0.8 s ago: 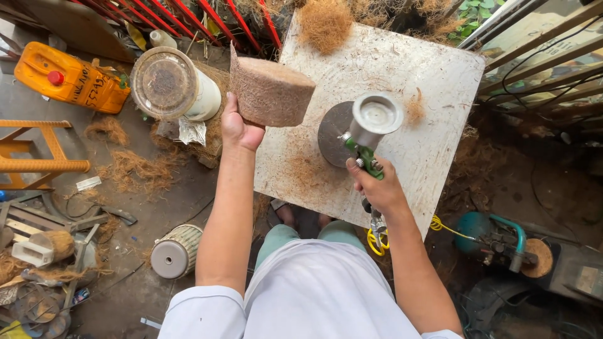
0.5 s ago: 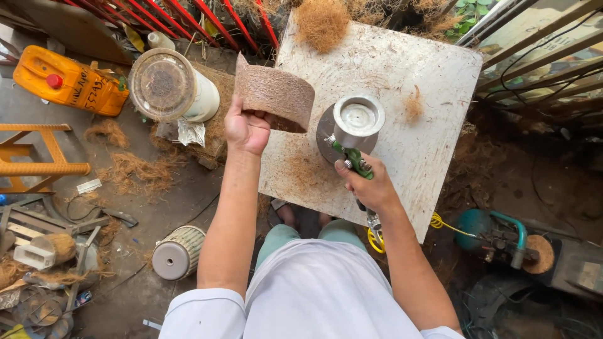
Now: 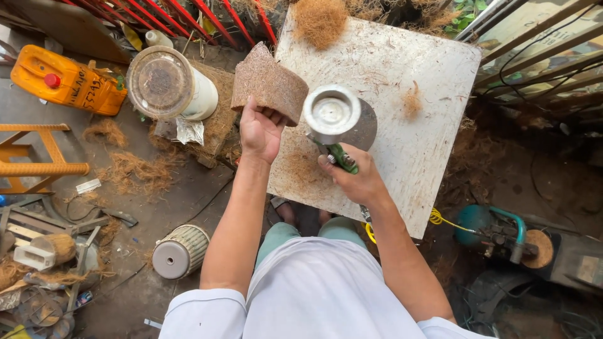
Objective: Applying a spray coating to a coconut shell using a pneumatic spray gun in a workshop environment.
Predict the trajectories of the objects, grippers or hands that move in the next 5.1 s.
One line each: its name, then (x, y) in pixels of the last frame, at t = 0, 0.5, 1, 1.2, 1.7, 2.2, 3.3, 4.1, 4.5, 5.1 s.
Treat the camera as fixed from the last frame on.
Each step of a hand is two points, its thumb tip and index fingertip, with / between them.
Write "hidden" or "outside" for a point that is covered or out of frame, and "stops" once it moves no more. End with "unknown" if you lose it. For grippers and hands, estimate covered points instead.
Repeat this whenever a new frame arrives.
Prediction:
brown coconut fiber pot: (269, 87) (274, 98) (269, 104) (271, 103) (292, 112) (273, 107) (263, 116) (272, 127) (261, 128) (266, 127)
green spray gun with silver cup: (334, 138) (367, 136) (364, 141) (353, 145) (357, 150) (352, 147) (340, 153) (351, 142) (323, 153) (338, 135)
left hand: (249, 97)/(268, 94) (254, 103)/(265, 91) (228, 99)/(252, 82) (221, 101)/(260, 84) (263, 96)/(280, 91) (240, 108)/(244, 97) (231, 106)/(254, 96) (263, 132)/(259, 117) (266, 161)/(271, 152) (250, 159)/(254, 163)
right hand: (314, 160)/(330, 172) (339, 156)/(343, 159) (337, 160)/(341, 164) (328, 165)/(333, 166) (332, 170)/(338, 170) (327, 166)/(333, 170) (319, 173)/(325, 174) (328, 166)/(333, 169) (314, 181)/(322, 178) (320, 161)/(335, 172)

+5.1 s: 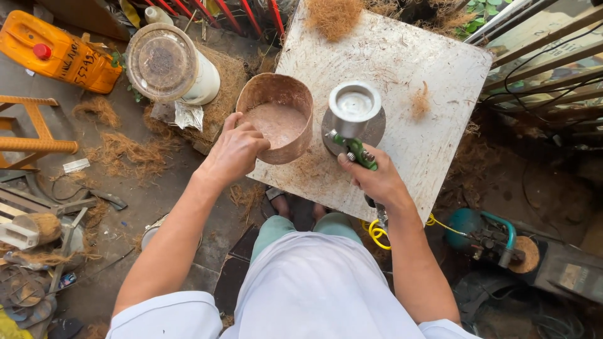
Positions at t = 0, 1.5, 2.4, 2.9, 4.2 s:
brown coconut fiber pot: (275, 118) (283, 119) (260, 115) (373, 100) (461, 120)
green spray gun with silver cup: (352, 132) (333, 132) (501, 166) outside outside
left hand: (256, 150)/(261, 155) (266, 149)/(268, 148) (226, 110)/(238, 99) (339, 83)/(359, 83) (461, 128)/(447, 115)
right hand: (333, 157)/(346, 169) (329, 162)/(339, 171) (459, 168)/(459, 159) (583, 220)/(601, 209) outside

